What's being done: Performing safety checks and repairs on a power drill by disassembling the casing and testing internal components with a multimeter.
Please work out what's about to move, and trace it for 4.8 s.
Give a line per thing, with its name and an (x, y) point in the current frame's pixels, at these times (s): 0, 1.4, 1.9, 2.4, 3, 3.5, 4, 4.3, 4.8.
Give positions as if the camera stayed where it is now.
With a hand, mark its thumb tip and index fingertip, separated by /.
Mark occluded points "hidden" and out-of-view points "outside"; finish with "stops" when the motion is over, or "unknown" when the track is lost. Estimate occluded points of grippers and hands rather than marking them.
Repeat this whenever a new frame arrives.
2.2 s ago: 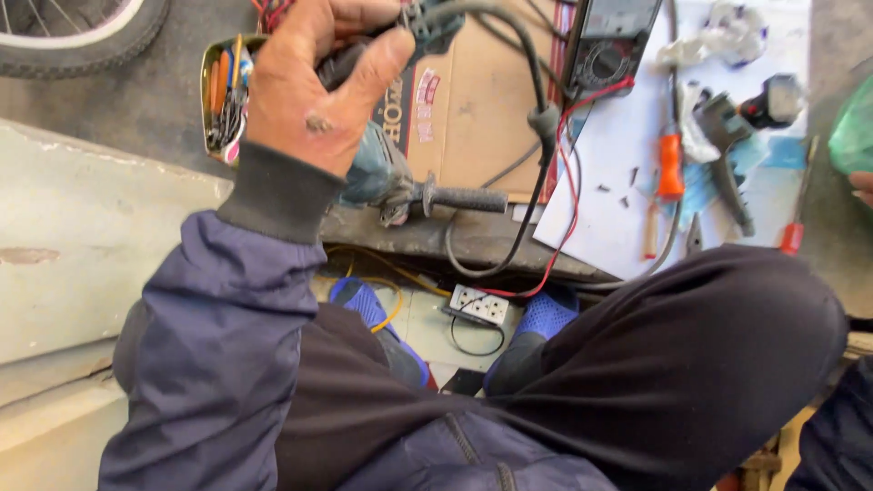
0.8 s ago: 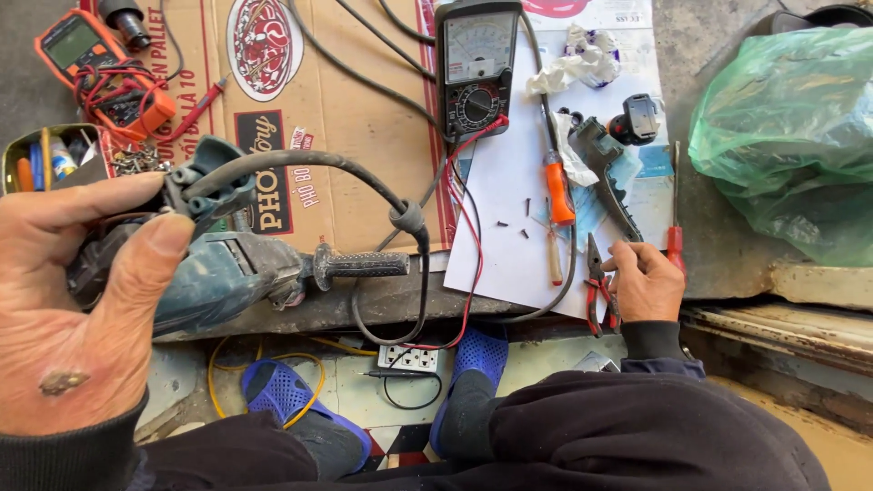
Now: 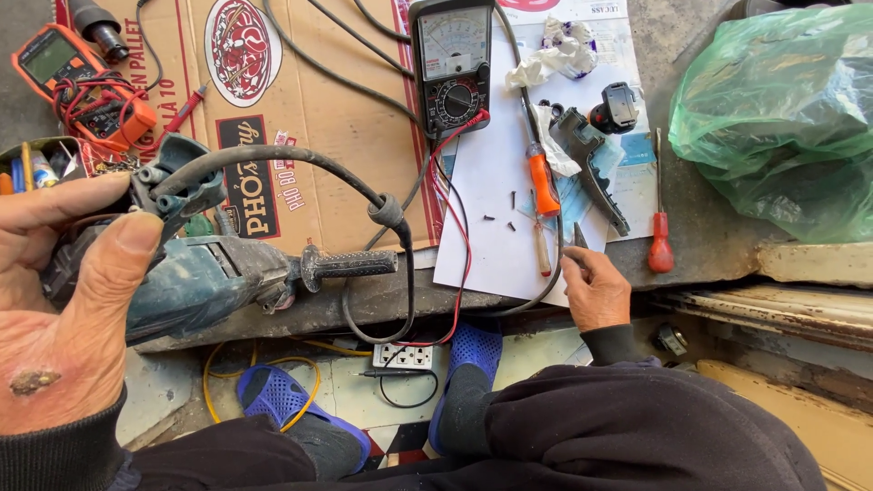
teal corded power drill: (184, 282) (175, 281) (175, 281) (175, 281) (202, 278) (194, 275) (193, 280) stops
curved dark drill handle cover: (589, 166) (589, 166) (575, 176) (589, 169) (588, 170) (535, 170) (486, 208) (462, 204) (462, 221)
left hand: (151, 230)/(107, 183) (112, 225)/(103, 181) unknown
right hand: (566, 265)/(566, 255) (632, 237)/(630, 229) (592, 237)/(606, 218) (608, 231)/(601, 224) (608, 233)/(603, 222) (563, 245)/(567, 229) (521, 276)/(521, 259) (479, 273)/(484, 257) (483, 265)/(490, 252)

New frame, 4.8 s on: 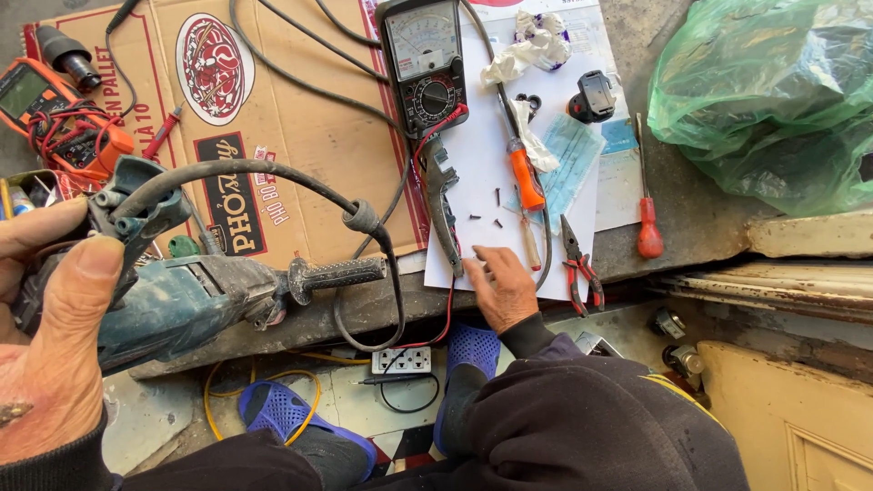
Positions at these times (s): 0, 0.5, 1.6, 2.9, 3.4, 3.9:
teal corded power drill: (161, 303) (166, 302) (1, 411) (46, 395) (60, 385) (48, 393)
left hand: (113, 252)/(70, 209) (123, 252)/(74, 207) (120, 308)/(79, 284) (112, 324)/(57, 278) (127, 305)/(68, 267) (138, 299)/(86, 283)
right hand: (469, 264)/(476, 250) (501, 223)/(504, 221) (110, 266)/(76, 248) (208, 230)/(176, 208) (212, 218)/(214, 206) (186, 220)/(158, 204)

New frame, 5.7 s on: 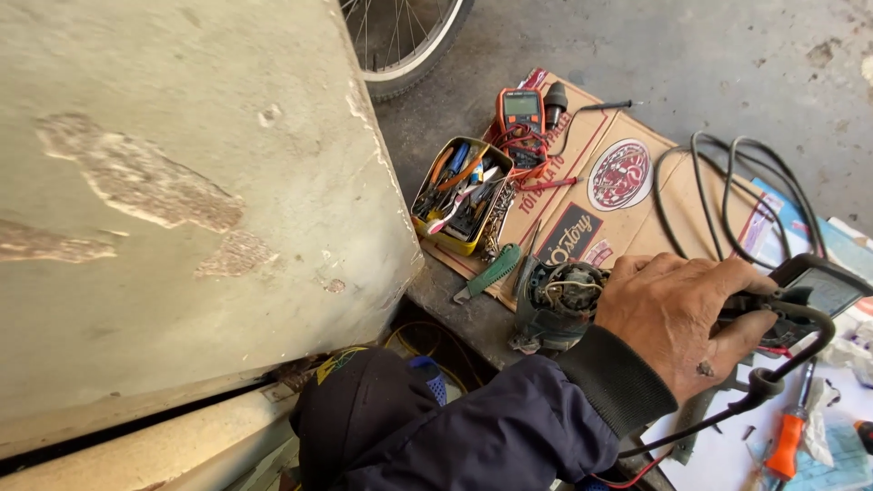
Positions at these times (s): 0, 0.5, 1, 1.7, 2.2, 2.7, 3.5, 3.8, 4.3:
teal corded power drill: (573, 297) (590, 301) (629, 309) (678, 356) (615, 319) (581, 314) (569, 307) stops
large orange-handled screwdriver: (787, 443) (787, 443) (787, 443) (762, 430) outside outside outside outside outside
left hand: (766, 321)/(759, 292) (771, 330)/(764, 300) (762, 328)/(757, 297) (735, 326)/(734, 292) (749, 322)/(748, 293) (742, 325)/(724, 294) stops

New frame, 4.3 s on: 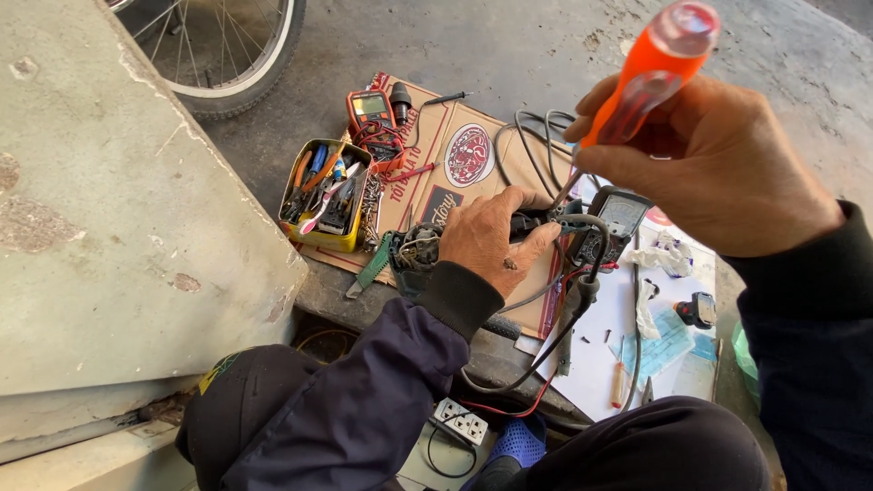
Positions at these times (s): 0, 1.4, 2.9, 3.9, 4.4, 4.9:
large orange-handled screwdriver: (634, 98) (640, 90) (653, 96) hidden hidden (661, 118)
right hand: (591, 167)/(591, 126) (558, 152)/(602, 144) (625, 133)/(658, 61) unknown

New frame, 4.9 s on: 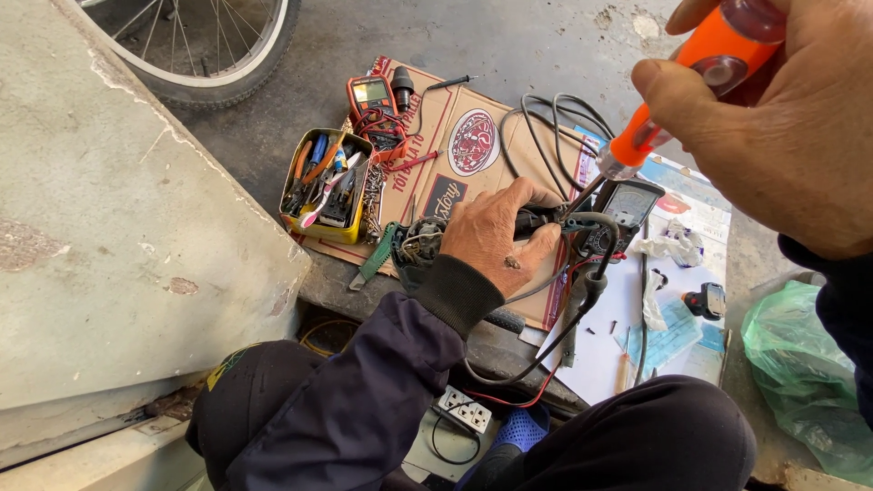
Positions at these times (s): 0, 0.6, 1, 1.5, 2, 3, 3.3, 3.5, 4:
teal corded power drill: (427, 244) (425, 244) (425, 245) (425, 245) (426, 243) (427, 243) (432, 245) (438, 243) (460, 243)
large orange-handled screwdriver: (662, 109) (622, 132) (627, 132) (622, 132) (628, 127) (630, 135) (648, 133) (664, 142) (715, 179)
left hand: (550, 231)/(544, 210) (548, 229)/(542, 209) (547, 228)/(542, 209) (547, 228)/(540, 208) (543, 231)/(541, 212) (543, 240)/(549, 220) (551, 247)/(557, 228) (555, 254)/(564, 234) (571, 273)/(586, 254)
right hand: (650, 61)/(691, 20) (575, 91)/(612, 54) (597, 102)/(615, 36) (602, 107)/(582, 38) (587, 106)/(616, 34) (598, 105)/(615, 39) (639, 118)/(642, 73) (644, 128)/(678, 98) (716, 198)/(739, 139)

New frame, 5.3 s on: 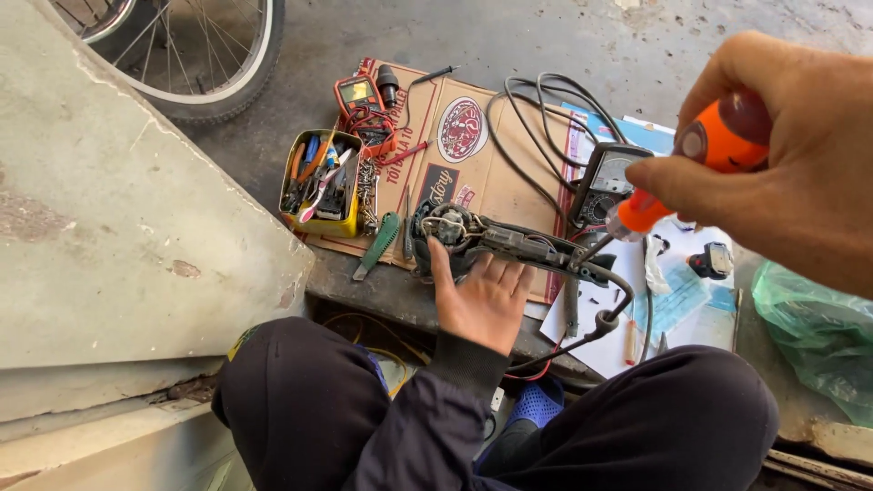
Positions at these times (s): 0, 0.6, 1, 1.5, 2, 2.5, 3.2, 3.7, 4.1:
teal corded power drill: (461, 235) (448, 232) (506, 200) (544, 188) (522, 226) (516, 225) (510, 225) (517, 231) (521, 234)
large orange-handled screwdriver: (668, 184) (675, 214) (779, 266) (650, 377) (544, 404) (541, 399) (521, 409) (525, 401) (520, 395)
left hand: (430, 252)/(493, 249) (495, 247)/(517, 233) (577, 211)/(583, 212) (587, 259)/(578, 266) (523, 284)/(515, 303) (473, 293)/(474, 290) (457, 296)/(454, 293) (469, 302)/(462, 298) (481, 308)/(473, 302)
right hand: (651, 181)/(701, 136) (649, 212)/(702, 175) (759, 274)/(738, 261) (682, 377)/(686, 382) (528, 407)/(540, 383) (531, 397)/(543, 376) (521, 386)/(502, 387) (517, 384)/(512, 408) (517, 390)/(507, 394)

